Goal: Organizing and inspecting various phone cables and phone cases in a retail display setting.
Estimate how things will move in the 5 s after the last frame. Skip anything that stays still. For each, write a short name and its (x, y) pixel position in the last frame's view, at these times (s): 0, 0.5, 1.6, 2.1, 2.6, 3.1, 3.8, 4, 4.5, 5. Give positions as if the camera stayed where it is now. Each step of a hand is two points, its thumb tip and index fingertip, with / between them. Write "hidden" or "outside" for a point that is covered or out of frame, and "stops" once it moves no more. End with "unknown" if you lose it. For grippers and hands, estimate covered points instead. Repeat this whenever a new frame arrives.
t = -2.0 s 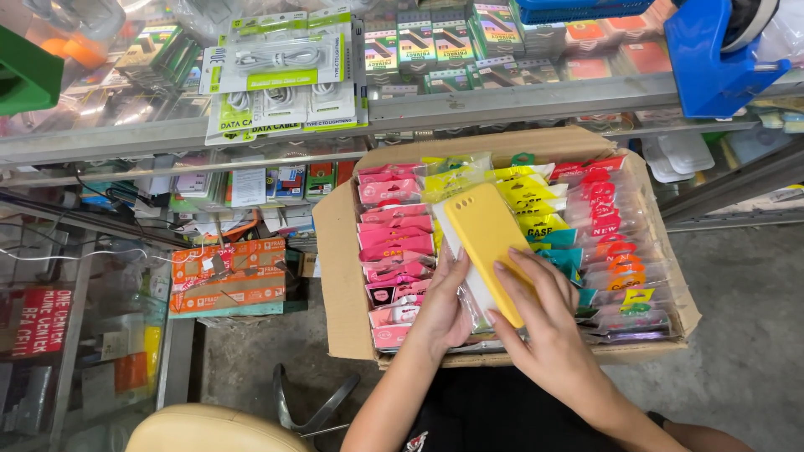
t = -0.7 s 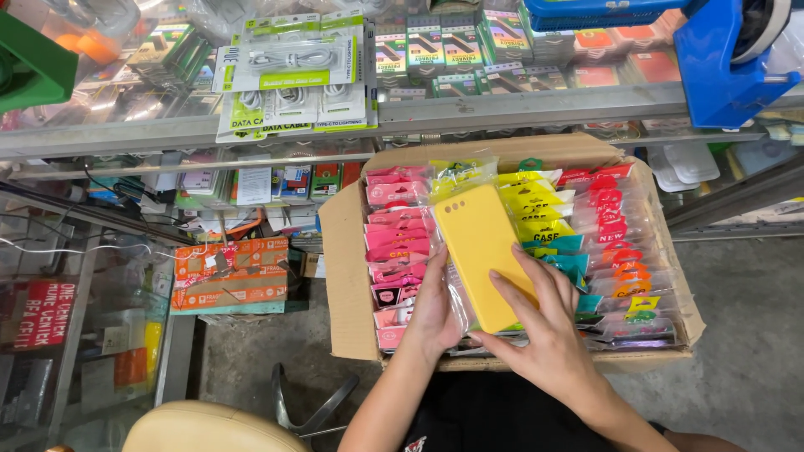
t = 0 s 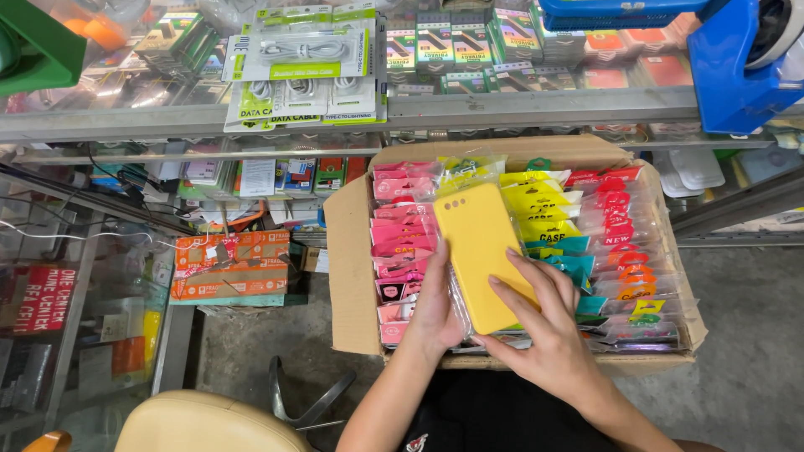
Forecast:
yellow phone case: (486, 256) (478, 253) (499, 214) (453, 88) (437, 87) (429, 87) (422, 85) stops
clear plastic case bag: (475, 244) (473, 239) (494, 195) (451, 69) (437, 74) (430, 77) stops
left hand: (442, 241)/(489, 235) (459, 250)/(472, 228) (477, 267)/(456, 210) (444, 156)/(413, 116) (416, 132)/(415, 128) (411, 130)/(410, 129) (397, 131)/(400, 133) (405, 130)/(400, 132) (401, 129)/(397, 136) (392, 128)/(391, 127)
right hand: (482, 336)/(494, 281) (489, 332)/(492, 279) (537, 271)/(536, 246) (481, 133)/(479, 117) (453, 115)/(466, 99) (440, 121)/(456, 89) (431, 129)/(445, 90) (429, 134)/(442, 90) (430, 135)/(442, 93) (451, 120)/(466, 81)

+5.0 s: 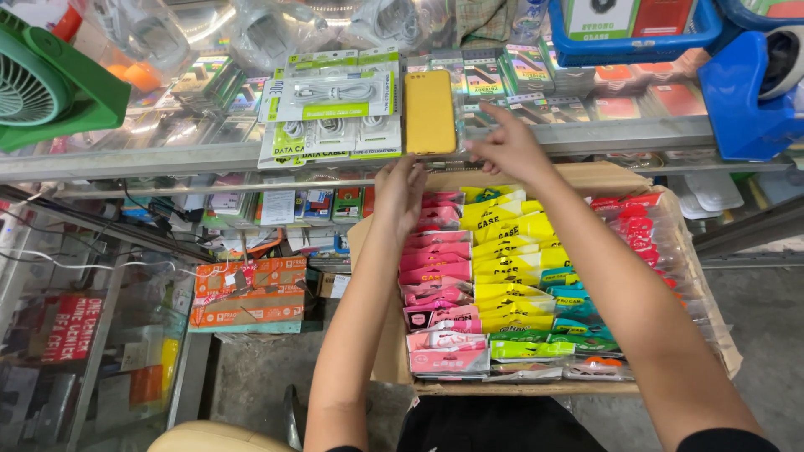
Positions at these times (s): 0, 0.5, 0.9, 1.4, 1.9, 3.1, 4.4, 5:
purple phone case: hidden hidden hidden hidden hidden (648, 248) (600, 232) (603, 231)
clear Design Case bag with red header: hidden hidden hidden hidden (640, 212) (644, 228) (590, 213) (595, 210)
left hand: (409, 156)/(407, 155) (539, 196)/(548, 202) (582, 196)/(581, 187) (624, 203)/(627, 192) (619, 215)/(619, 206) (629, 253)/(615, 223) (607, 255)/(590, 220) (610, 262)/(584, 223)
right hand: (467, 148)/(479, 110) (657, 190)/(659, 176) (649, 214)/(652, 204) (664, 197)/(649, 183) (664, 208)/(658, 201) (665, 258)/(668, 231) (659, 287)/(666, 260) (683, 299)/(686, 292)

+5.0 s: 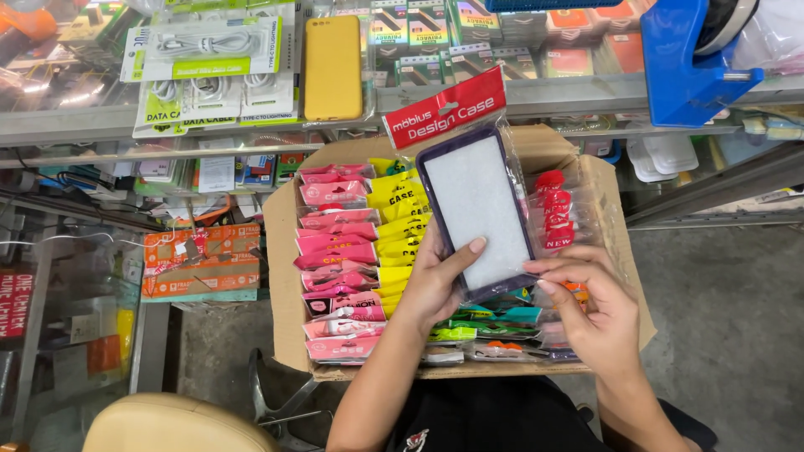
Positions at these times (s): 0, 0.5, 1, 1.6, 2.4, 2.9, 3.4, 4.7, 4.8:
purple phone case: (477, 211) (503, 224) (484, 224) (444, 216) (466, 230) (491, 247) (529, 292) (595, 235) (559, 234)
clear Design Case bag with red header: (470, 188) (503, 201) (480, 199) (431, 196) (446, 210) (442, 204) (449, 205) (497, 206) (499, 208)
left hand: (481, 244)/(467, 201) (510, 275)/(497, 228) (492, 251)/(478, 211) (452, 229)/(474, 196) (494, 263)/(495, 213) (425, 225)/(411, 183) (445, 223)/(435, 179) (515, 298)/(471, 191) (518, 300)/(475, 191)
right hand: (546, 281)/(546, 275) (522, 300)/(529, 282) (521, 300)/(526, 295) (537, 312)/(530, 298) (522, 293)/(526, 279) (555, 308)/(564, 296) (570, 320)/(564, 296) (607, 291)/(626, 259) (581, 285)/(593, 249)

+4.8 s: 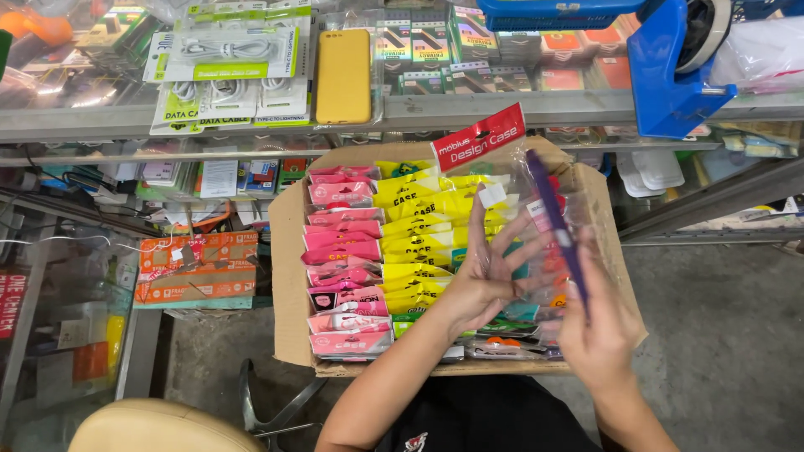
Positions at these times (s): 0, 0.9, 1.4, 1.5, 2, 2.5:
purple phone case: (559, 232) (510, 237) (510, 234) (509, 233) (513, 233) (495, 254)
clear Design Case bag with red header: (501, 207) (500, 212) (502, 213) (500, 211) (502, 209) (484, 227)
left hand: (519, 297)/(478, 191) (493, 290)/(500, 210) (496, 242)/(510, 210) (494, 241)/(498, 202) (490, 235)/(483, 188) (477, 247)/(458, 181)
right hand: (580, 281)/(591, 246) (508, 303)/(517, 256) (503, 313)/(512, 262) (505, 315)/(514, 265) (557, 291)/(558, 254) (547, 304)/(545, 273)

